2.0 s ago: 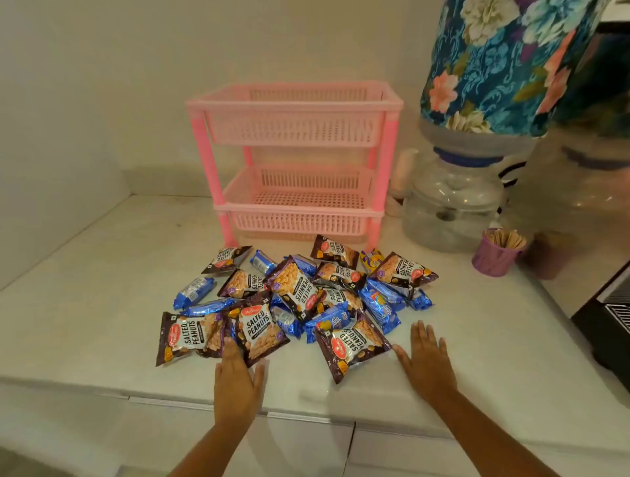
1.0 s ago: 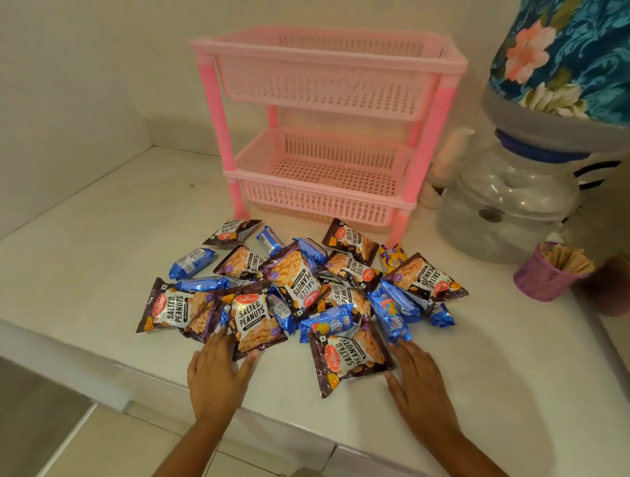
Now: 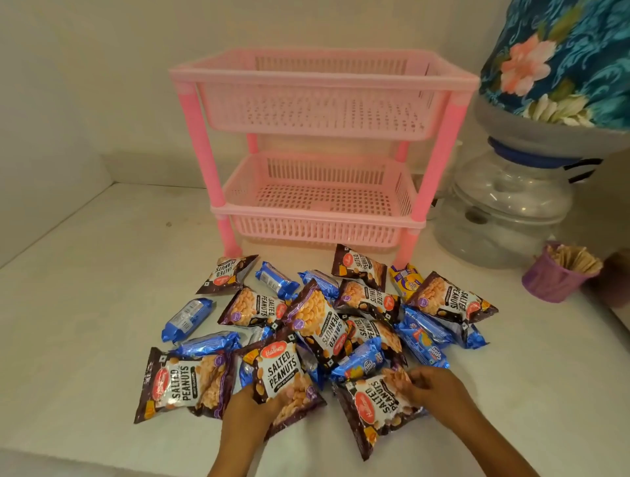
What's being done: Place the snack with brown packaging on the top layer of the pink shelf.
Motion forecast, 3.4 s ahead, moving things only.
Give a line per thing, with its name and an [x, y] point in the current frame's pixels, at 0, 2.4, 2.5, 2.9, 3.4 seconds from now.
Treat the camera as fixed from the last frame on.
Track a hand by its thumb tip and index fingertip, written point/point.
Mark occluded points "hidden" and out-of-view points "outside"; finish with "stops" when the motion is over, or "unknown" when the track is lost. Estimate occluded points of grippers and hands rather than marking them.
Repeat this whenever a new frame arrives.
brown salted peanuts packet: [282, 379] hidden hidden hidden [264, 87]
brown salted peanuts packet: [381, 403] hidden hidden hidden [319, 77]

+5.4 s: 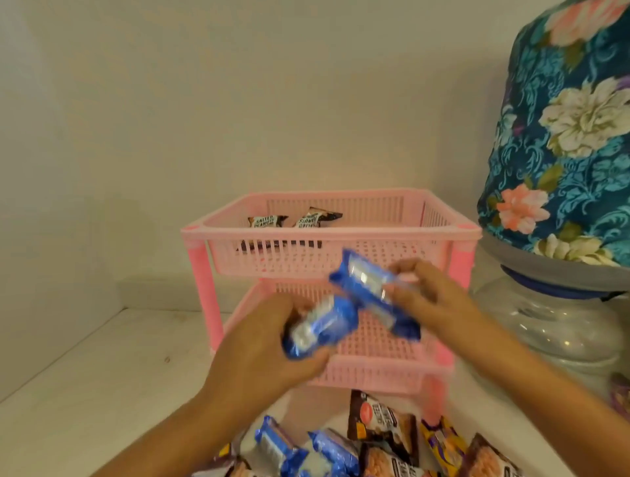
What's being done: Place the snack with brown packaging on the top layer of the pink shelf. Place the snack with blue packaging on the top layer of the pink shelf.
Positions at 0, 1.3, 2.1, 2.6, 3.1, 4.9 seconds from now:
blue biscuit packet: [321, 327] [343, 238] [338, 233] stops
blue biscuit packet: [374, 293] [365, 236] [367, 231] stops
blue biscuit packet: hidden hidden hidden [344, 476] outside [261, 214]
brown salted peanuts packet: [489, 462] [489, 462] [489, 462] [489, 462] outside [410, 219]
left hand: [335, 363]/[320, 319] [347, 231]/[329, 221] [344, 192]/[343, 181] [351, 464]/[350, 449] outside [267, 229]/[247, 219]
right hand: [382, 292]/[382, 280] [368, 239]/[375, 231] [360, 211]/[355, 202] [452, 417]/[449, 389] [470, 457]/[492, 423] [392, 209]/[415, 198]

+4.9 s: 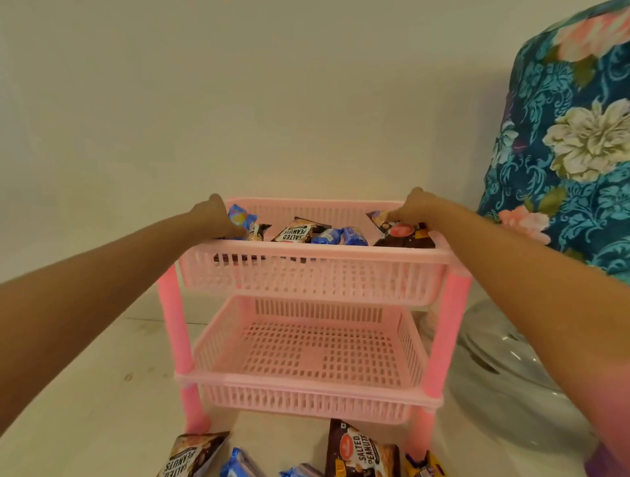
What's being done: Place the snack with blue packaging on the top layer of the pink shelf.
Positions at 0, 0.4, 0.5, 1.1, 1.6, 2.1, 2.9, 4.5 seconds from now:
blue biscuit packet: [239, 218] [234, 237] [232, 243] [221, 279] stops
brown salted peanuts packet: [402, 231] [394, 232] [391, 233] [389, 242] stops
blue biscuit packet: outside outside outside outside outside outside [202, 475] [262, 274]
brown salted peanuts packet: outside outside outside outside outside outside [359, 461] [333, 279]
right hand: [383, 218]/[407, 208] [386, 213]/[400, 211] [385, 223]/[398, 221] [376, 199]/[380, 195] outside outside outside/[336, 434] [312, 200]/[316, 202]

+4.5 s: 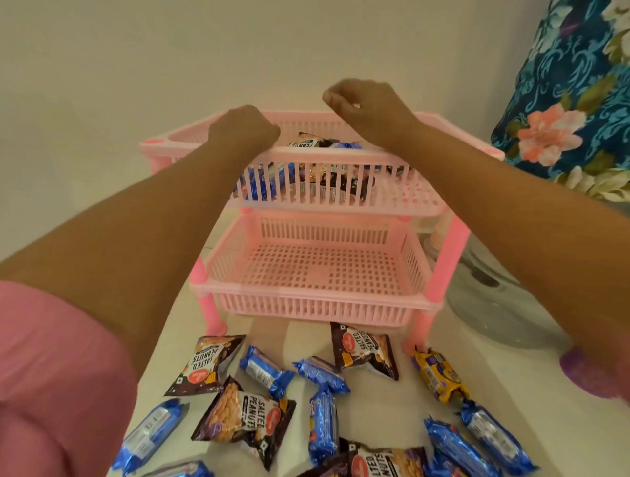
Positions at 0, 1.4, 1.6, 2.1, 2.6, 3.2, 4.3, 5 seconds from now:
blue biscuit packet: [323, 425] [333, 377] [338, 336] [370, 111] [391, 173] [380, 186] [374, 179] [374, 179]
blue biscuit packet: [496, 437] [438, 376] [420, 331] [418, 92] [424, 177] [417, 193] [415, 186] [415, 186]
brown salted peanuts packet: [327, 470] [327, 470] [327, 470] [327, 470] [327, 470] [327, 470] [327, 470] outside
brown salted peanuts packet: [384, 462] [384, 462] [384, 462] hidden hidden hidden [375, 476] outside
left hand: [271, 129]/[257, 140] [335, 403]/[349, 369] [341, 363]/[358, 328] [386, 149]/[388, 109] [386, 158]/[391, 150] [390, 158]/[379, 164] outside outside
right hand: [322, 95]/[325, 101] [433, 389]/[431, 346] [410, 346]/[409, 299] [418, 73]/[427, 56] [402, 158]/[410, 161] [407, 137]/[413, 145] [375, 476]/[364, 428] outside/[381, 417]

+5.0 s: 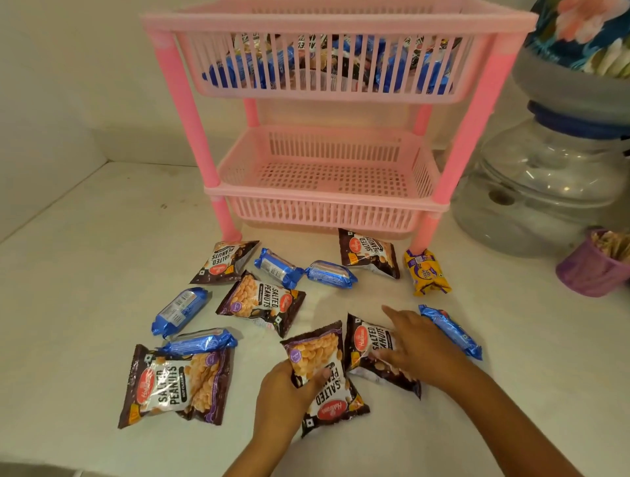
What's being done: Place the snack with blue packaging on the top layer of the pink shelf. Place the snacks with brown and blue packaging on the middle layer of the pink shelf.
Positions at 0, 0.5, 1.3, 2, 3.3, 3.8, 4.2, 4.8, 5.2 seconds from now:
brown salted peanuts packet: [323, 377] [302, 358] [275, 195] [273, 162] [267, 156] [269, 155] [266, 160] stops
brown salted peanuts packet: [381, 352] [368, 344] [353, 182] [311, 172] [301, 162] stops
blue biscuit packet: [451, 330] [451, 330] [451, 330] [451, 330] [451, 330] [451, 330] [451, 330] [406, 320] [384, 312]
left hand: [332, 364]/[323, 365] [307, 349]/[292, 342] [274, 192]/[263, 186] [269, 162]/[259, 154] [276, 190]/[279, 164] [284, 185]/[277, 166] [286, 241]/[289, 208] [296, 346]/[282, 307] [262, 335]/[256, 296]
right hand: [369, 351]/[382, 306] [367, 326]/[382, 326] [370, 180]/[361, 178] [326, 164]/[321, 164] [296, 171]/[301, 169] [293, 169]/[295, 169] [337, 232]/[329, 224] [380, 332]/[388, 311] [375, 300]/[372, 281]

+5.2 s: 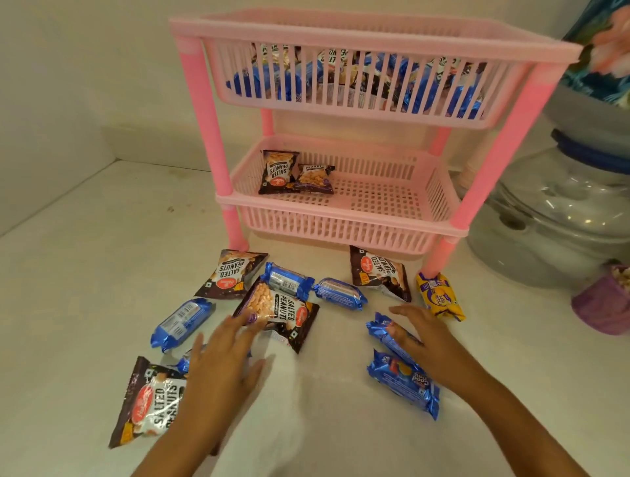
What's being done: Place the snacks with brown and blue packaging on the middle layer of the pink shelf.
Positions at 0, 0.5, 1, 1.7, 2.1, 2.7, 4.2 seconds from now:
blue biscuit packet: [187, 362] [229, 357] [257, 340] [307, 210] [338, 168] [346, 185] [344, 178]
blue biscuit packet: [396, 339] [385, 341] [377, 332] [386, 194] [369, 178] [359, 178] [362, 175]
brown salted peanuts packet: [278, 312] [278, 312] [278, 312] [278, 312] [278, 312] [278, 312] [291, 334]
brown salted peanuts packet: [379, 271] [379, 271] [379, 271] [379, 271] [379, 271] [379, 271] [375, 298]
left hand: [267, 357]/[264, 315] [252, 375]/[247, 343] [274, 346]/[270, 323] [320, 206]/[311, 202] [343, 176]/[334, 165] [343, 195]/[341, 189] [318, 370]/[301, 299]
right hand: [388, 327]/[384, 305] [370, 367]/[392, 315] [376, 342]/[383, 313] [389, 193]/[391, 197] [365, 158]/[393, 180] [350, 191]/[354, 195] [370, 299]/[363, 276]

